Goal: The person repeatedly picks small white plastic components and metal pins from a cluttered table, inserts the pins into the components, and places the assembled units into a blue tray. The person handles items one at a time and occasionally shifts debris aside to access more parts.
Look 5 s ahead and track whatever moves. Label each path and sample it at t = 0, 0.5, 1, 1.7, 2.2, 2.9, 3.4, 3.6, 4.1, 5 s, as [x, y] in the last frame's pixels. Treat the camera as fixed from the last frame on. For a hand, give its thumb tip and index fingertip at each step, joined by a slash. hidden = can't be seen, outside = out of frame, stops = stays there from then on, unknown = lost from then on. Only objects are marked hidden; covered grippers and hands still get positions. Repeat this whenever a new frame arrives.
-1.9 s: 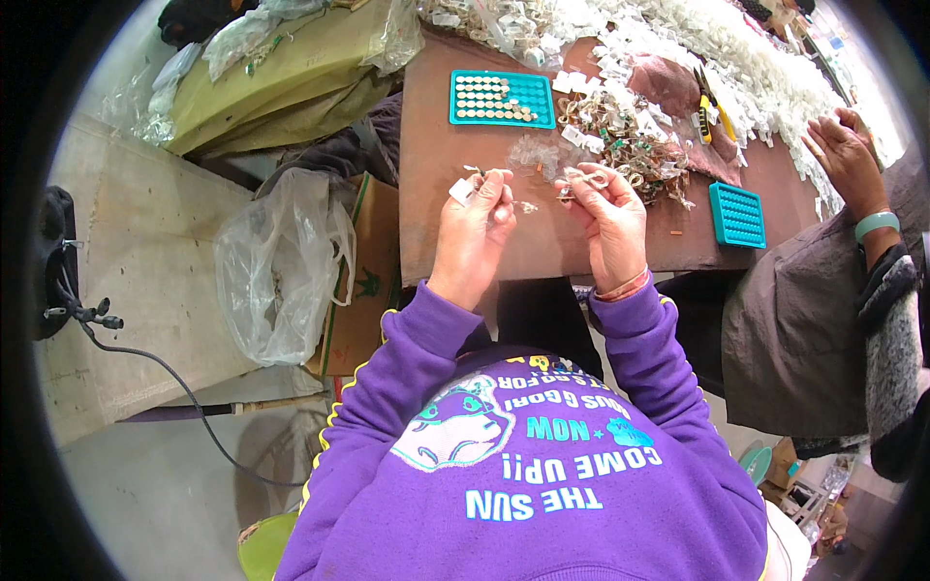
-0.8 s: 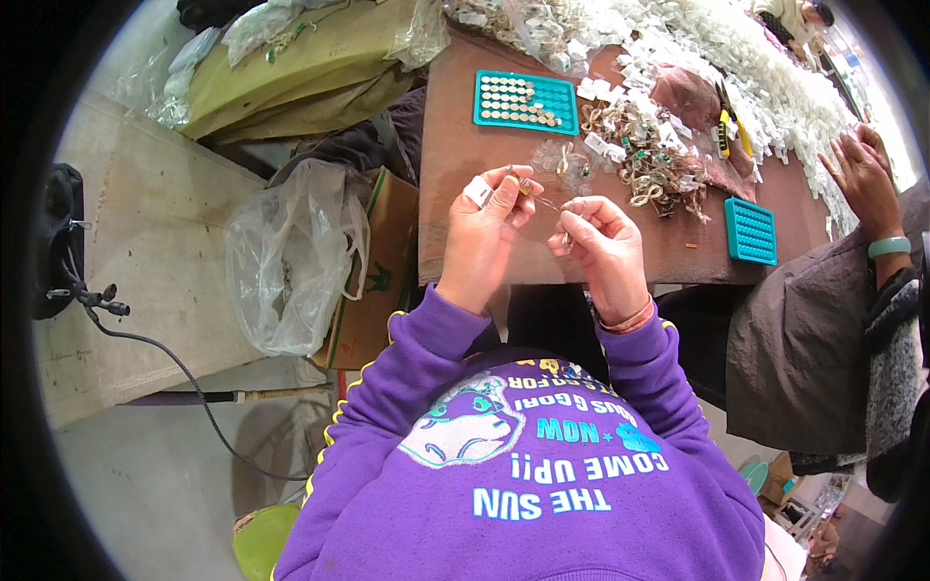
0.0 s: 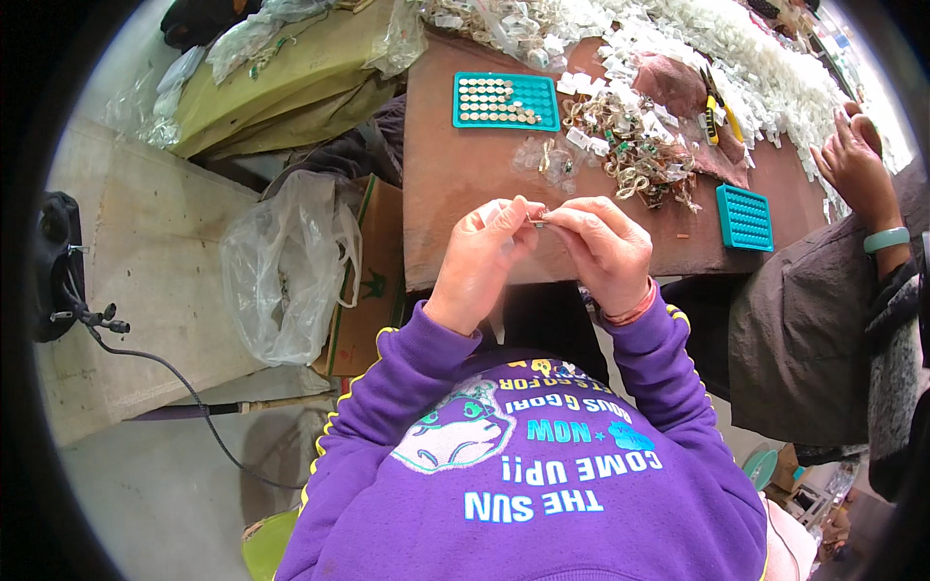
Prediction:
white plastic battery case: [485, 202] [501, 209] [514, 190] [525, 218] [535, 231] [507, 208] [493, 163] [486, 137] [487, 137] [500, 136]
coiled LED wire with circuit board: [536, 222] [561, 243] [545, 263] [534, 302] [528, 321] [529, 266] [527, 225] [515, 199] [510, 205] [515, 207]
left hand: [516, 202]/[535, 206] [509, 206]/[525, 184] [517, 209]/[508, 195] [523, 249]/[511, 229] [531, 253]/[520, 238] [508, 227]/[496, 217] [481, 172]/[490, 170] [476, 144]/[482, 144] [474, 142]/[482, 140] [488, 144]/[492, 140]
right hand: [559, 230]/[555, 216] [563, 213]/[560, 204] [547, 216]/[535, 211] [535, 243]/[537, 248] [540, 244]/[527, 244] [528, 243]/[530, 241] [543, 201]/[542, 185] [556, 121]/[558, 114] [538, 109]/[544, 105] [520, 142]/[521, 136]

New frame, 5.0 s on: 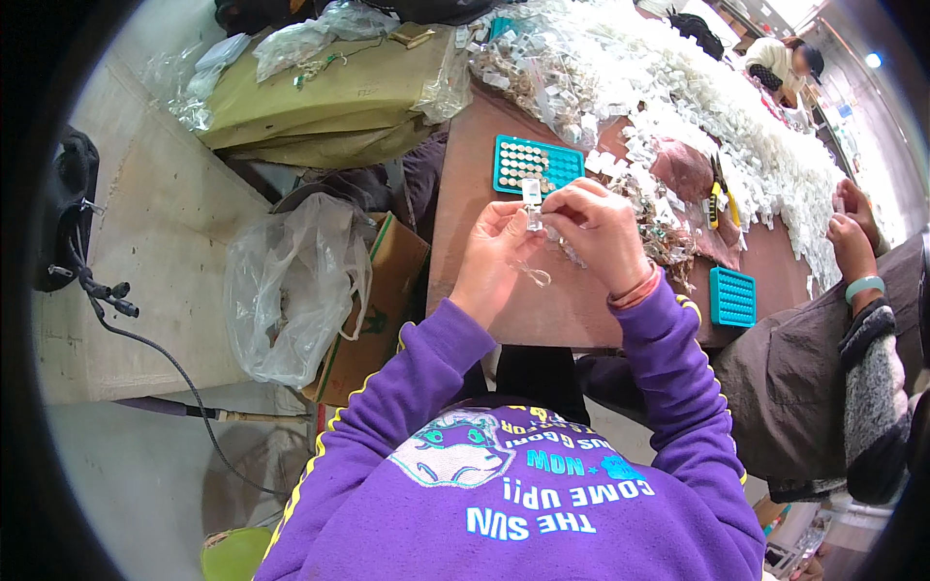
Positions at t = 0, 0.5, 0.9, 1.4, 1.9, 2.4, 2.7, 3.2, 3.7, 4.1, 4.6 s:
white plastic battery case: [532, 205] [535, 206] [537, 209] [531, 205] [527, 204] [529, 201] [531, 206] [529, 207] [558, 240] [559, 251] [574, 269]
coiled LED wire with circuit board: [535, 273] [535, 276] [530, 280] [528, 277] [527, 272] [531, 271] [531, 276] [529, 274] [539, 304] [560, 304] [581, 290]
silver button cell battery: hidden hidden hidden hidden [547, 161] [549, 178] [532, 211] [526, 214] hidden hidden hidden
left hand: [520, 211]/[523, 207] [521, 214]/[523, 209] [523, 215]/[526, 210] [514, 210]/[521, 208] [511, 206]/[518, 206] [514, 207]/[518, 204] [519, 214]/[520, 209] [514, 212]/[518, 208] [541, 230]/[559, 222] [542, 238]/[560, 236] [556, 264]/[571, 256]
right hand: [551, 215]/[553, 210] [549, 219]/[548, 211] [550, 214]/[546, 201] [540, 239]/[530, 214] [554, 164]/[551, 159] [557, 180]/[556, 172] [543, 214]/[546, 208] [543, 231]/[537, 210] [564, 236]/[568, 224] [564, 272]/[567, 242] [571, 282]/[580, 255]

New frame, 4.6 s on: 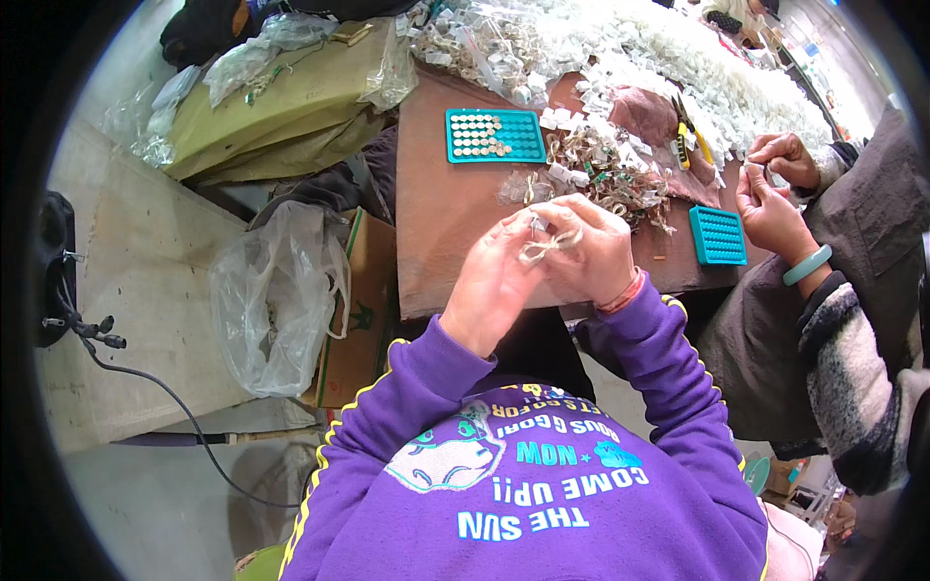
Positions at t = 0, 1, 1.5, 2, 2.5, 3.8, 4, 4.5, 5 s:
white plastic battery case: [538, 225] [506, 220] [507, 221] [507, 222] [504, 224] [513, 228] stops
coiled LED wire with circuit board: [549, 245] [516, 253] [517, 254] [517, 258] [514, 263] [518, 273] stops
left hand: [518, 223]/[534, 213] [488, 217]/[498, 199] [491, 221]/[501, 202] [491, 219]/[501, 203] [482, 218]/[498, 205] [493, 221]/[515, 209] [494, 218]/[516, 207] [504, 219]/[522, 209] [502, 221]/[521, 212]
right hand: [537, 240]/[541, 210] [566, 224]/[567, 215] [574, 212]/[566, 204] [571, 209]/[575, 207] [574, 202]/[580, 212] [539, 215]/[536, 213] [531, 221]/[532, 213] [531, 222]/[534, 215] [535, 225]/[538, 220]

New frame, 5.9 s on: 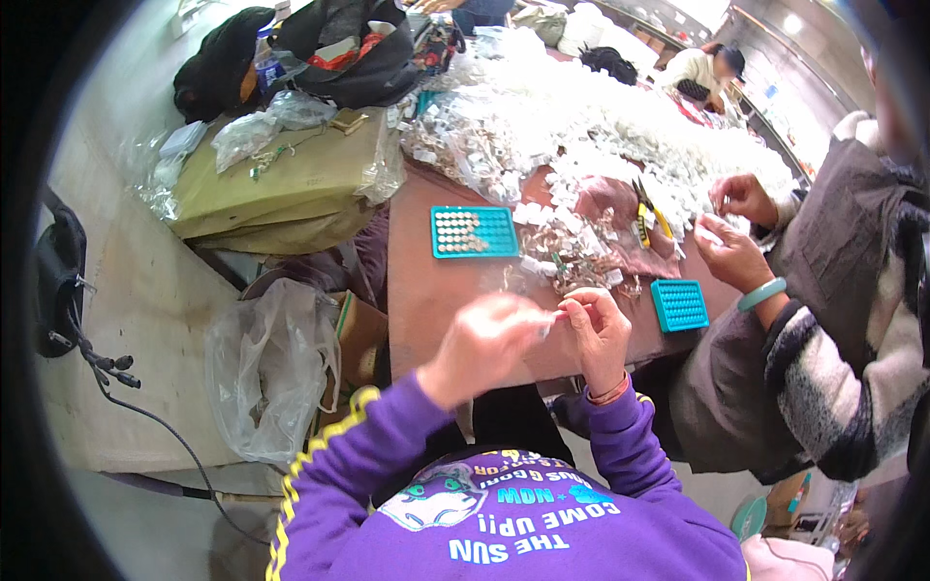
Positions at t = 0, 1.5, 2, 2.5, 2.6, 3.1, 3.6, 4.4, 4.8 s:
white plastic battery case: hidden hidden [542, 200] [517, 236] [511, 244] [478, 292] [509, 315] [460, 299] [470, 308]
coiled LED wire with circuit board: hidden hidden hidden hidden hidden [567, 298] [565, 297] [511, 341] [528, 357]
left hand: [531, 317]/[543, 305] [541, 217]/[549, 208] [537, 197]/[549, 190] [545, 208]/[551, 204] [549, 211]/[551, 205] [480, 271]/[481, 264] [539, 316]/[537, 283] [496, 286]/[511, 282] [505, 301]/[524, 297]
right hand: [561, 304]/[561, 298] [632, 312]/[636, 304] [621, 282]/[620, 275] [622, 283]/[621, 273] [630, 288]/[631, 278] [601, 306]/[605, 298] [582, 303]/[576, 302] [541, 312]/[532, 292] [530, 320]/[523, 289]

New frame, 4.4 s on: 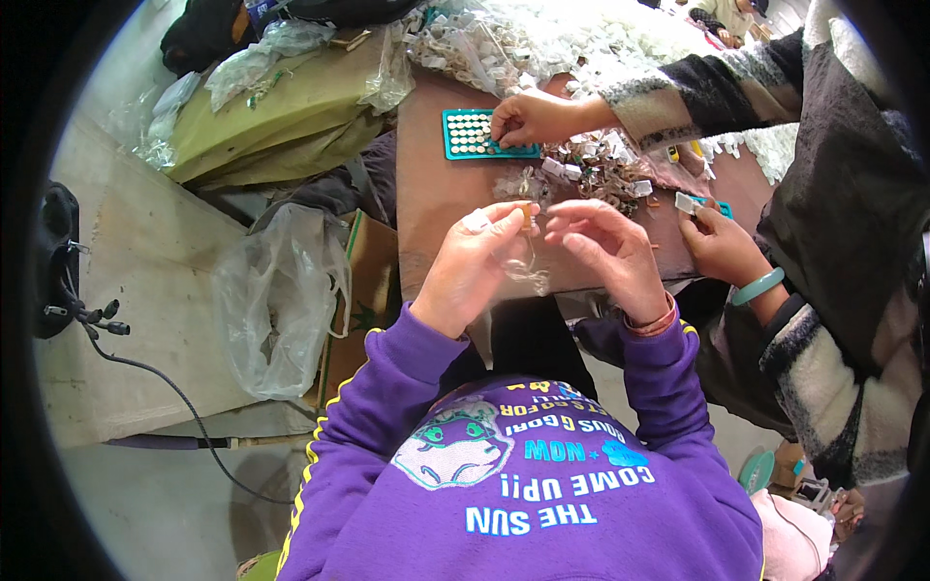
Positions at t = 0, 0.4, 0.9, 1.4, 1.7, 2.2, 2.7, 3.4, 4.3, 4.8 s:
white plastic battery case: [477, 222] [485, 235] [481, 238] [478, 249] [482, 252] [484, 254] [486, 247] [514, 266] [491, 246] [493, 243]
coiled LED wire with circuit board: [527, 267] [542, 289] [542, 277] [531, 290] [527, 291] [537, 257] [526, 287] [516, 330] [519, 284] [528, 281]
left hand: [514, 211]/[532, 204] [522, 230]/[544, 223] [519, 233]/[530, 221] [510, 244]/[529, 236] [512, 246]/[530, 239] [519, 255]/[520, 240] [492, 262]/[500, 238] [505, 283]/[498, 269] [494, 261]/[483, 256] [496, 258]/[485, 253]
right hand: [560, 241]/[553, 218] [548, 249]/[541, 218] [549, 250]/[535, 248] [536, 264]/[528, 265] [534, 269]/[528, 271] [539, 260]/[539, 250] [520, 251]/[510, 248] [511, 280]/[514, 276] [512, 275]/[515, 267] [510, 272]/[515, 269]

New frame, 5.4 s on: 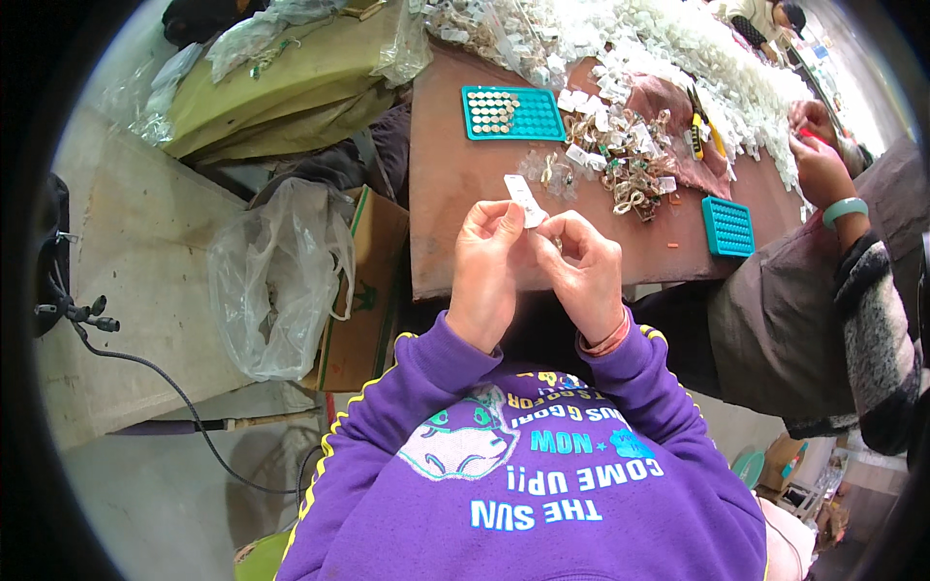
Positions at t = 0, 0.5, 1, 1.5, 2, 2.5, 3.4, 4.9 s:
white plastic battery case: [525, 202] [482, 132] [484, 137] [484, 134] [500, 130] [524, 141] [522, 143] [502, 144]
coiled LED wire with circuit board: [555, 244] [490, 187] [497, 187] [505, 188] [513, 188] [524, 200] [519, 199] hidden
silver button cell battery: hidden hidden [512, 102] [508, 115] [501, 135] [524, 139] [518, 149] hidden
left hand: [508, 203]/[513, 204] [471, 135]/[474, 136] [473, 141]/[477, 142] [470, 140]/[475, 139] [491, 142]/[492, 138] [509, 145]/[515, 145] [506, 146]/[511, 148] [493, 154]/[491, 153]
right hand: [536, 238]/[539, 236] [530, 97]/[523, 89] [517, 101]/[516, 97] [511, 98]/[508, 95] [513, 136]/[513, 130] [540, 145]/[534, 134] [530, 150]/[527, 141] [525, 122]/[527, 118]

